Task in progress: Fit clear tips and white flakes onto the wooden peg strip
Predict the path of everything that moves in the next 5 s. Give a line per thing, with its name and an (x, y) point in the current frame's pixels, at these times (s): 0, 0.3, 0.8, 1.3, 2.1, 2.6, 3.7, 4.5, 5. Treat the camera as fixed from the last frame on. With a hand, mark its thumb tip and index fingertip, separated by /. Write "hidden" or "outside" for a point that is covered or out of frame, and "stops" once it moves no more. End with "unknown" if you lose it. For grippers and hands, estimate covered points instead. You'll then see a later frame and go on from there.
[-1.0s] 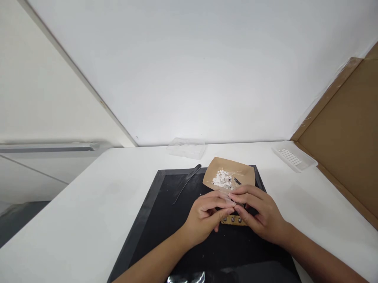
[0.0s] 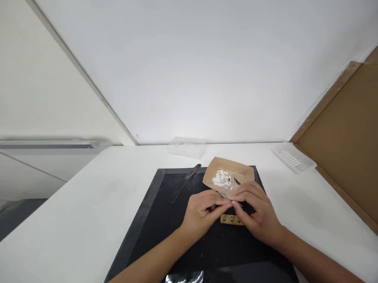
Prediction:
left hand: (231, 204)/(231, 205) (229, 203)/(219, 212) (228, 203)/(230, 200) (228, 199)/(229, 200) (229, 201)/(231, 203) (228, 203)/(233, 202) stops
right hand: (236, 201)/(232, 203) (236, 202)/(233, 206) (237, 197)/(235, 200) (236, 199)/(236, 192) (243, 191)/(239, 196) (240, 194)/(239, 192) (237, 197)/(236, 188) (239, 198)/(241, 206) (237, 200)/(238, 201)

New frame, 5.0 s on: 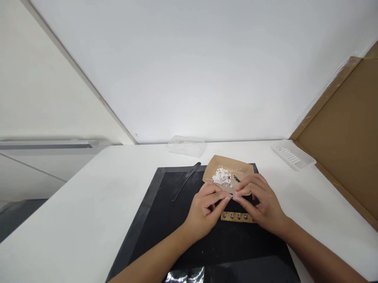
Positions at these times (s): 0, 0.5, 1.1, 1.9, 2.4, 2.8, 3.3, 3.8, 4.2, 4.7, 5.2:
right hand: (237, 197)/(238, 198) (236, 204)/(234, 202) (236, 198)/(243, 196) (238, 196)/(244, 202) (239, 195)/(240, 196) (238, 195)/(241, 198) (238, 197)/(240, 198) (239, 195)/(241, 193) (239, 198)/(238, 179) (239, 197)/(234, 185) (240, 197)/(236, 186)

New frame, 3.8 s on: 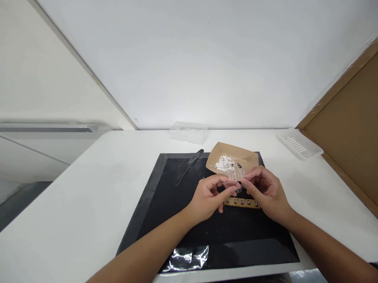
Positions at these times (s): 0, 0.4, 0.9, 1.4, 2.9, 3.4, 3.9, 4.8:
right hand: (244, 181)/(246, 179) (244, 184)/(243, 166) (244, 184)/(239, 171) (245, 184)/(242, 172) (239, 194)/(234, 181) (236, 197)/(235, 182) (237, 194)/(235, 183) (239, 190)/(234, 184)

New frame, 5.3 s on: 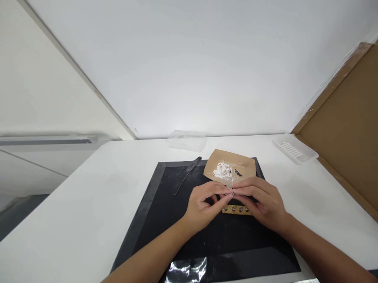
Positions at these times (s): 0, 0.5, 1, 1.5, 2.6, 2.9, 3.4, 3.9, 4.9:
left hand: (231, 195)/(233, 193) (227, 192)/(229, 189) (226, 190)/(226, 184) (228, 192)/(221, 180) (220, 190)/(220, 188) (215, 188)/(214, 186) (208, 189)/(211, 185) (212, 188)/(215, 194) (226, 188)/(227, 187)
right hand: (237, 196)/(233, 193) (237, 191)/(237, 185) (239, 189)/(238, 189) (236, 192)/(238, 192) (240, 187)/(239, 189) (241, 186)/(239, 188) (240, 188)/(240, 189) (239, 189)/(238, 189) (235, 196)/(237, 192)

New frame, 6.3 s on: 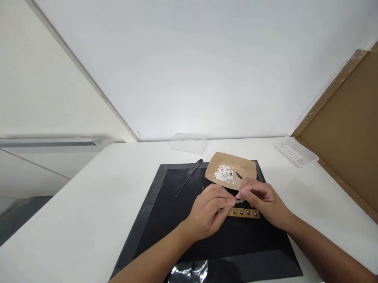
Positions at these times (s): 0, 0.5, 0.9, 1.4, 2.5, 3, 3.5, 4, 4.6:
strip of clear nail tips: (239, 197) (234, 190) (228, 185) (232, 187) (235, 189) (228, 180) stops
left hand: (230, 203)/(236, 204) (224, 194)/(229, 191) (219, 183)/(219, 181) (227, 189)/(225, 189) (230, 194)/(234, 186) (223, 182)/(222, 176) stops
right hand: (242, 193)/(237, 200) (243, 190)/(240, 192) (237, 194)/(234, 190) (241, 191)/(237, 183) (243, 188)/(240, 188) (237, 198)/(238, 198) (236, 202)/(235, 202) (238, 201)/(245, 209) (244, 192)/(248, 208)

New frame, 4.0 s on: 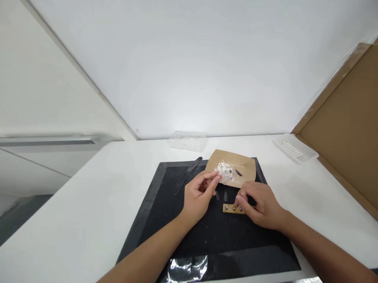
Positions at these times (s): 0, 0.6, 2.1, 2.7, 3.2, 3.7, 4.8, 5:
strip of clear nail tips: (226, 177) (226, 177) (232, 184) (236, 181) (235, 182) (233, 183) (234, 187) (233, 187)
left hand: (219, 178)/(219, 173) (220, 178)/(220, 174) (227, 187)/(228, 185) (200, 174)/(191, 172) (204, 176)/(198, 175) (228, 191)/(228, 181) (231, 193)/(232, 187) (229, 189)/(230, 185)
right hand: (237, 198)/(243, 206) (242, 189)/(247, 205) (240, 190)/(235, 182) (244, 182)/(240, 178) (244, 183)/(240, 178) (241, 185)/(237, 181) (241, 187)/(235, 185) (241, 186)/(235, 184)

